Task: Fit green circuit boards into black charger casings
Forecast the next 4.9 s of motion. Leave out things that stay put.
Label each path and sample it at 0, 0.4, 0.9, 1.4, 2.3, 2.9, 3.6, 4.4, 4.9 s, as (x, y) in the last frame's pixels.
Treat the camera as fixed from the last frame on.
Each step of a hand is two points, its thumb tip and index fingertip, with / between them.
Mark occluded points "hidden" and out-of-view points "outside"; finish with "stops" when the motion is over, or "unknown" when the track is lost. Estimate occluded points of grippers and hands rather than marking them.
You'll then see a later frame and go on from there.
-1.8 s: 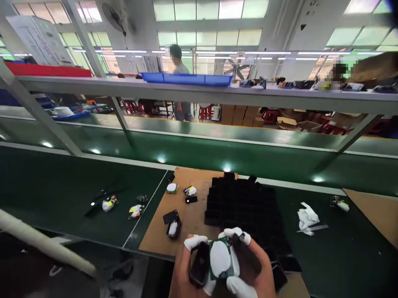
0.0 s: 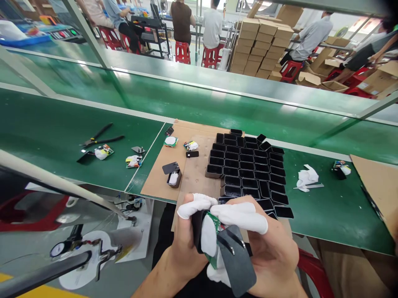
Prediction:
black charger casing: (198, 231) (196, 231) (197, 230) (197, 228) (207, 216) (212, 206) (195, 188) (201, 182) (196, 181)
green circuit board with plug cap: (211, 238) (208, 237) (208, 235) (204, 229) (207, 192) hidden hidden hidden hidden
left hand: (218, 225)/(209, 209) (215, 222)/(209, 209) (219, 230)/(209, 208) (227, 232)/(213, 209) (193, 203)/(203, 203) (203, 211)/(197, 199) (191, 197)/(194, 189) (195, 192)/(200, 186) (189, 194)/(193, 181)
right hand: (208, 256)/(221, 216) (204, 262)/(216, 220) (206, 256)/(215, 215) (197, 254)/(207, 212) (215, 236)/(220, 199) (224, 200)/(219, 188) (257, 199)/(255, 189) (331, 211)/(322, 208) (310, 207)/(305, 203)

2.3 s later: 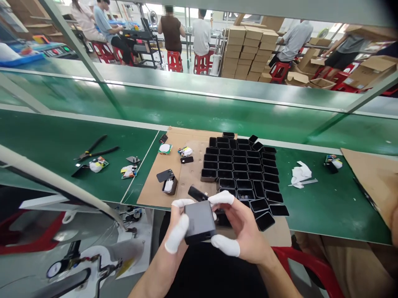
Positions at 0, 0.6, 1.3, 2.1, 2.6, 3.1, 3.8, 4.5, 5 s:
black charger casing: (200, 222) (204, 211) (190, 193) (195, 188) (191, 186) (181, 194) (156, 221) (189, 189) (189, 193)
left hand: (184, 209)/(196, 208) (195, 217)/(191, 205) (187, 203)/(189, 195) (190, 198)/(195, 191) (185, 200)/(188, 188) (176, 203)/(175, 189) (140, 249)/(151, 220) (183, 201)/(188, 191) (187, 200)/(183, 194)
right hand: (208, 241)/(211, 204) (213, 204)/(210, 193) (246, 201)/(244, 191) (323, 206)/(315, 204) (305, 203)/(300, 200) (300, 202)/(298, 200) (298, 195)/(298, 202) (300, 200)/(296, 201) (301, 201)/(297, 203)

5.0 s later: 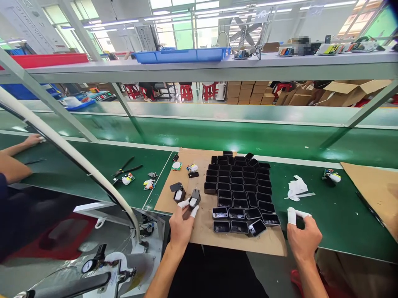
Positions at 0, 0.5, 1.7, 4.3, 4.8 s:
black charger casing: (195, 200) (195, 198) (196, 196) (143, 135) (143, 135)

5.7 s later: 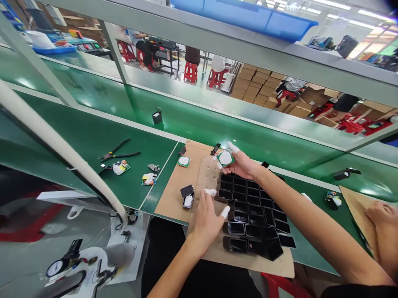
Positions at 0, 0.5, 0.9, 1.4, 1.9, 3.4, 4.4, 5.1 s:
black charger casing: (222, 208) (230, 205) (225, 209) (224, 238) (227, 240) (230, 249) (232, 237) (212, 200)
green circuit board with plug cap: (225, 158) (266, 209) (262, 221) (233, 248) (230, 245) (216, 219) hidden hidden
left hand: (222, 208)/(215, 195) (224, 220)/(225, 195) (229, 217)/(229, 198) (222, 241)/(232, 214) (226, 245)/(238, 217) (220, 236)/(225, 220) (235, 243)/(222, 219) (207, 210)/(214, 205)
right hand: (226, 143)/(215, 162) (281, 211)/(271, 193) (288, 232)/(280, 203) (261, 290)/(255, 228) (249, 285)/(255, 228) (234, 270)/(244, 226) (238, 218)/(231, 215) (304, 231)/(286, 224)

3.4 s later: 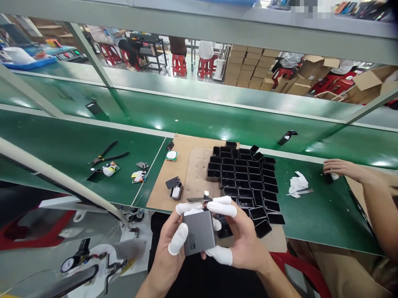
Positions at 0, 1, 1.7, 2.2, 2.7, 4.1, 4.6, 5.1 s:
black charger casing: (199, 232) (204, 221) (198, 190) (200, 187) (202, 186) (191, 198) (193, 200) (200, 190)
left hand: (184, 221)/(197, 206) (200, 226)/(197, 206) (192, 200)/(199, 194) (193, 198)/(199, 190) (195, 196)/(200, 188) (179, 211)/(182, 195) (184, 211)/(191, 194) (195, 202)/(201, 194)
right hand: (206, 250)/(209, 209) (206, 203)/(203, 200) (278, 208)/(264, 203) (312, 213)/(300, 211) (307, 212)/(296, 209) (303, 215)/(295, 208) stops

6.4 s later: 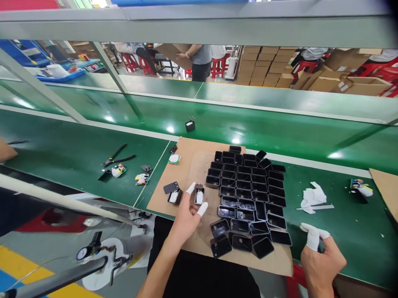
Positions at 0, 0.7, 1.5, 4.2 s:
black charger casing: (198, 198) (199, 200) (200, 199) (156, 126)
green circuit board with plug cap: (199, 197) (201, 200) hidden (155, 127)
left hand: (205, 202)/(196, 186) (209, 203)/(201, 192) (212, 207)/(205, 197) (116, 236)/(127, 225)
right hand: (314, 231)/(304, 227) (313, 230)/(305, 226) (313, 230)/(304, 226) (163, 162)/(168, 158)

